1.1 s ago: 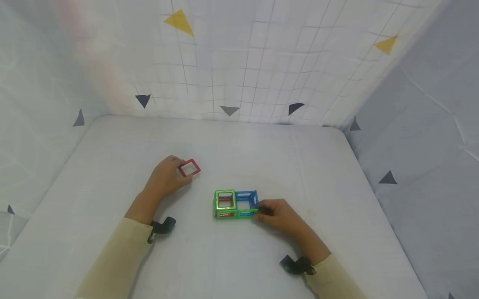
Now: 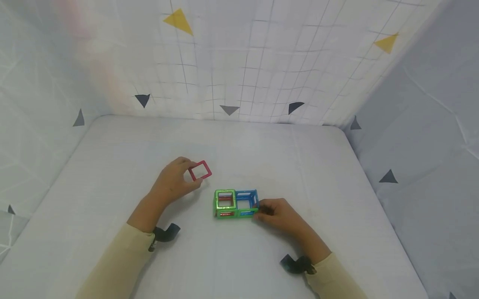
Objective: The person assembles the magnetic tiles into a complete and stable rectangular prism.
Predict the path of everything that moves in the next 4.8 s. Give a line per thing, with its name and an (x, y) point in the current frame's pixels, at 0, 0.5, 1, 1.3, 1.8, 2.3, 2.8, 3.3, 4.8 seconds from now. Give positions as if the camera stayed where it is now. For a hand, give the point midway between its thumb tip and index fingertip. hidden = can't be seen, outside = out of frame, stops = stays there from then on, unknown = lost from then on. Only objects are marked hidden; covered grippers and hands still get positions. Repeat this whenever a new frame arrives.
red square magnetic tile: (200, 171) (208, 175) (215, 181) (219, 183) (225, 189) (234, 194) (239, 198) (244, 199) (247, 199)
left hand: (203, 175) (211, 179) (219, 184) (223, 187) (231, 193) (239, 197) (243, 201) (247, 202) (248, 200)

